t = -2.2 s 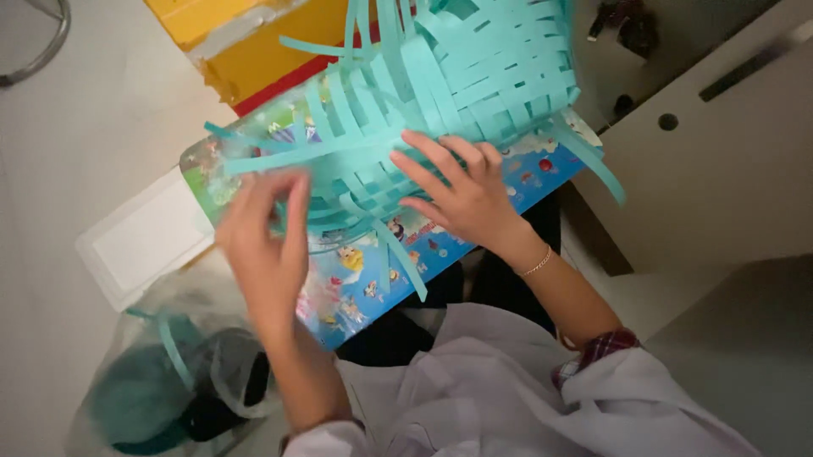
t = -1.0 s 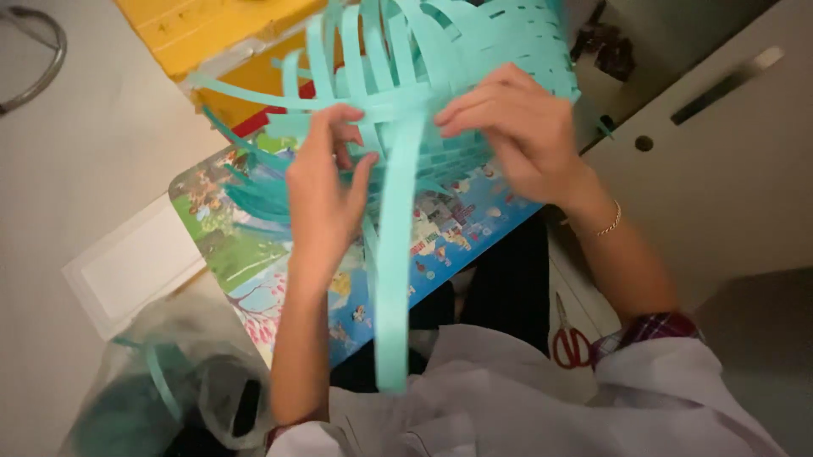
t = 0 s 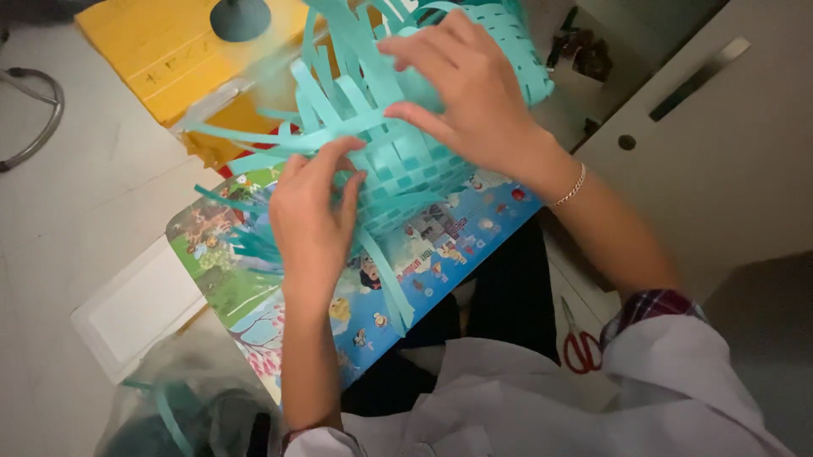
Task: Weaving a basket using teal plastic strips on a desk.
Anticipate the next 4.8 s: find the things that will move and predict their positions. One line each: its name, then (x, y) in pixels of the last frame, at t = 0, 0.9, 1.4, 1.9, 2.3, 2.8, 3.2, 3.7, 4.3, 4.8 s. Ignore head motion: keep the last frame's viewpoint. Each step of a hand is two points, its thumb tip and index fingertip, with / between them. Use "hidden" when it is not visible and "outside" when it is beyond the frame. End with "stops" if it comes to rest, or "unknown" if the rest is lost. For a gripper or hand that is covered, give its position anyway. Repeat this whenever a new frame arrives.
partly woven teal plastic basket: (400, 127) (411, 123) (411, 119) (404, 123) (402, 125) (402, 131) (398, 130) (397, 133) (412, 114) (402, 121)
left hand: (356, 178)/(362, 146) (403, 159)/(342, 135) (404, 175)/(357, 171) (382, 152)/(363, 131) (372, 169)/(323, 124) (340, 179)/(304, 144) (358, 167)/(340, 160) (365, 179)/(357, 180) (377, 169)/(354, 160) (372, 194)/(364, 197)
right hand: (381, 111)/(392, 63) (412, 140)/(419, 128) (414, 96)/(455, 102) (401, 171)/(416, 151) (402, 169)/(429, 163) (425, 189)/(428, 194) (410, 182)/(407, 189) (394, 213)/(396, 191) (399, 155)/(406, 134) (392, 159)/(395, 136)

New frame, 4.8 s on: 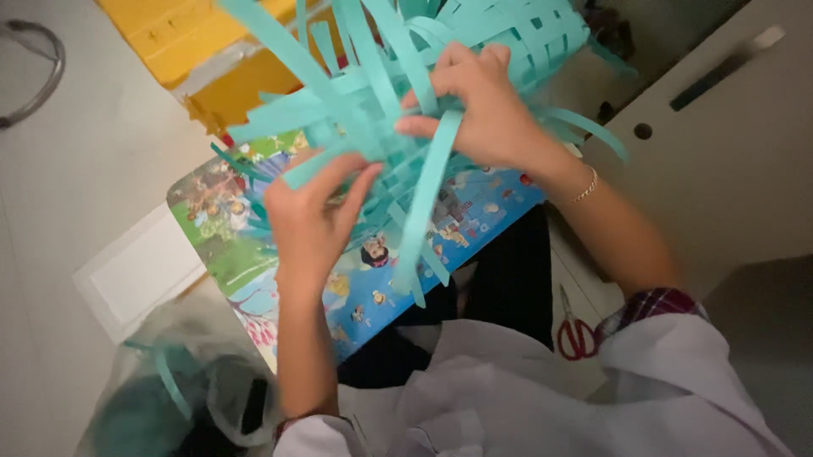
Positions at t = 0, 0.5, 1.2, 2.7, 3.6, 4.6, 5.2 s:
partly woven teal plastic basket: (413, 95) (386, 162) (428, 112) (409, 141) (393, 156) (354, 138) (314, 209)
left hand: (378, 171)/(369, 174) (391, 275)/(335, 252) (376, 205)/(356, 163) (417, 244)/(412, 230) (359, 158)/(351, 170) (303, 143)/(336, 146) (287, 200)/(309, 203)
right hand: (400, 135)/(404, 112) (379, 240)/(401, 213) (486, 170)/(543, 124) (472, 169)/(474, 145) (496, 276)/(484, 259) (485, 109)/(501, 45) (489, 269)/(487, 197)

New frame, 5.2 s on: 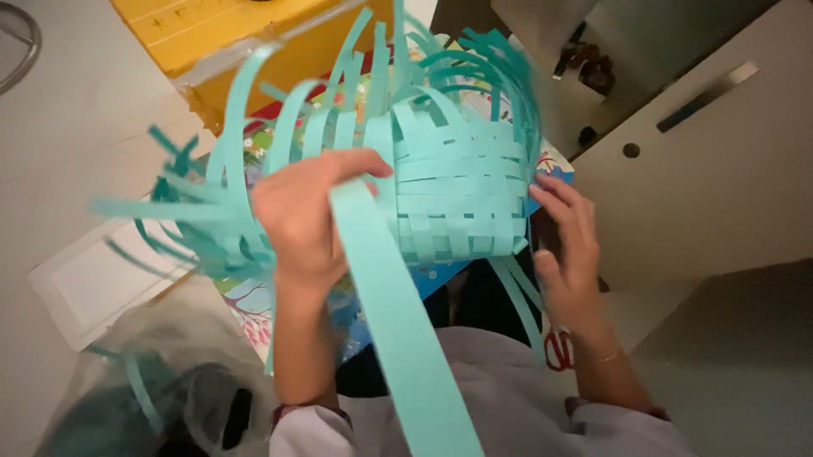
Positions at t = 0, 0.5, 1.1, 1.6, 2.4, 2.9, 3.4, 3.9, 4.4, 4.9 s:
partly woven teal plastic basket: (387, 184) (345, 203) (322, 226) (319, 240) (413, 224) (431, 212) (433, 217) (445, 206) (446, 202) (438, 183)
left hand: (364, 173)/(381, 179) (346, 215)/(359, 200) (313, 188)/(310, 173) (332, 214)/(352, 177) (395, 231)/(380, 193) (383, 244)/(367, 204) (385, 279)/(374, 198) (377, 257)/(366, 196) (387, 225)/(363, 170) (398, 300)/(395, 253)
right hand: (543, 252)/(532, 189) (404, 241)/(396, 215) (326, 265)/(320, 218) (326, 288)/(324, 260) (435, 273)/(439, 260) (445, 270)/(414, 270) (436, 274)/(429, 278) (540, 273)/(517, 246) (511, 270)/(517, 254) (501, 197)/(513, 186)

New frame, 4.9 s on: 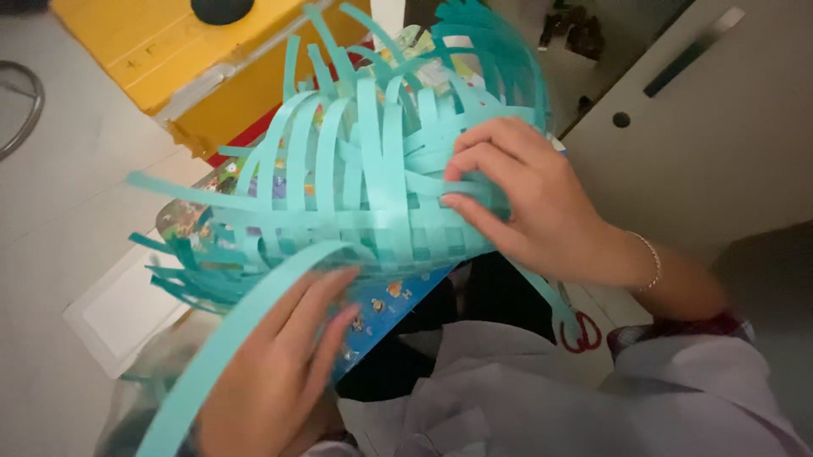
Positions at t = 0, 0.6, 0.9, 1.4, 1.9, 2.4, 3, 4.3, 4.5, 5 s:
partly woven teal plastic basket: (375, 190) (384, 203) (390, 219) (382, 209) (386, 214) (393, 214) (391, 209) (392, 210) (394, 211) (401, 220)
left hand: (351, 313)/(345, 266) (384, 222)/(360, 167) (447, 255)/(400, 170) (413, 220)/(384, 163) (438, 247)/(358, 165) (447, 244)/(377, 157) (448, 241)/(374, 173) (435, 224)/(382, 161) (437, 226)/(388, 164) (468, 251)/(409, 159)
right hand: (444, 195)/(453, 182) (461, 219)/(472, 205) (466, 251)/(476, 239) (524, 226)/(507, 239) (494, 213)/(487, 208) (471, 221)/(473, 211) (495, 209)/(494, 205) (592, 216)/(557, 195) (572, 228)/(536, 214) (587, 237)/(526, 250)

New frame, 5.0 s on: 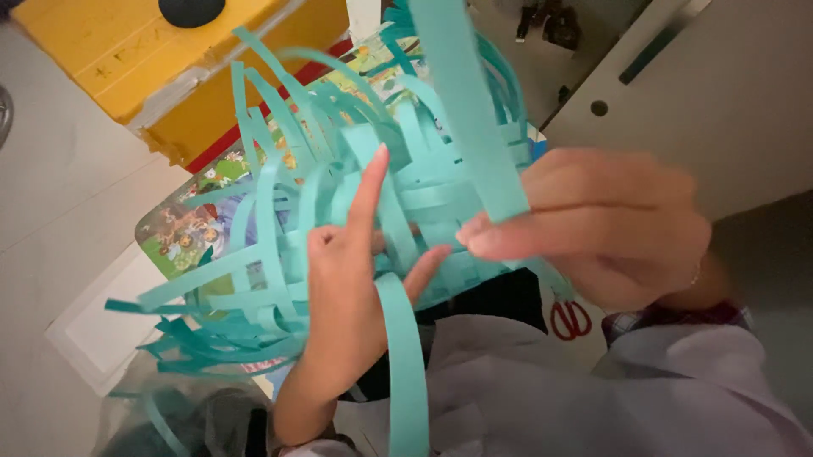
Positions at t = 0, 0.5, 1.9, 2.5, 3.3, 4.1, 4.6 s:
partly woven teal plastic basket: (368, 216) (387, 211) (396, 212) (392, 215) (388, 203) (398, 208) (395, 210)
left hand: (443, 244)/(377, 154) (447, 239)/(413, 141) (461, 230)/(415, 134) (457, 223)/(403, 131) (450, 212)/(369, 124) (450, 220)/(389, 120) (436, 226)/(382, 120)
right hand: (548, 223)/(490, 240) (436, 267)/(424, 282) (658, 232)/(649, 246) (633, 207)/(664, 196) (571, 258)/(541, 266) (652, 196)/(577, 231) (635, 176)/(562, 220)

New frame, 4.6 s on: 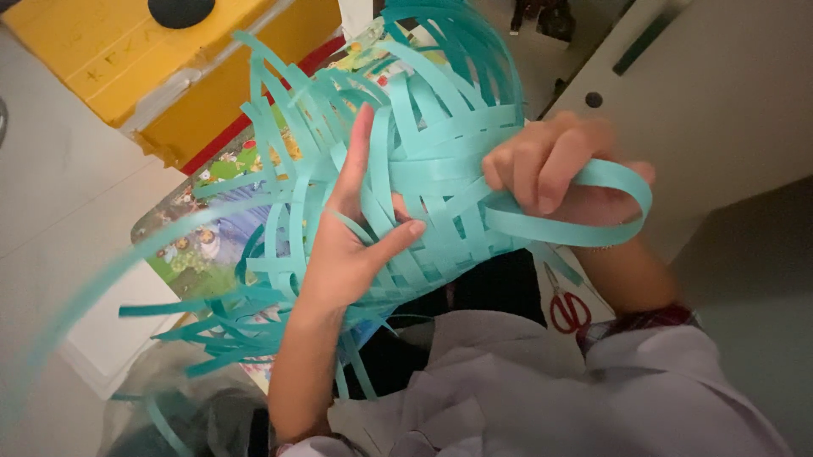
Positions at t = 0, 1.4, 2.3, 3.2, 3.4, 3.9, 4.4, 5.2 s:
partly woven teal plastic basket: (381, 203) (356, 205) (377, 193) (354, 193) (351, 194) (353, 194) (355, 193) (359, 182)
left hand: (424, 218)/(366, 113) (383, 212)/(348, 115) (385, 177)/(337, 103) (391, 204)/(353, 122) (382, 217)/(347, 123) (389, 225)/(364, 145) (411, 240)/(385, 145) (400, 225)/(314, 129)
right hand: (619, 162)/(548, 209) (417, 218)/(404, 194) (256, 421)/(263, 426) (403, 237)/(378, 216) (398, 236)/(372, 226) (401, 220)/(384, 206) (412, 206)/(386, 217) (381, 227)/(385, 206)

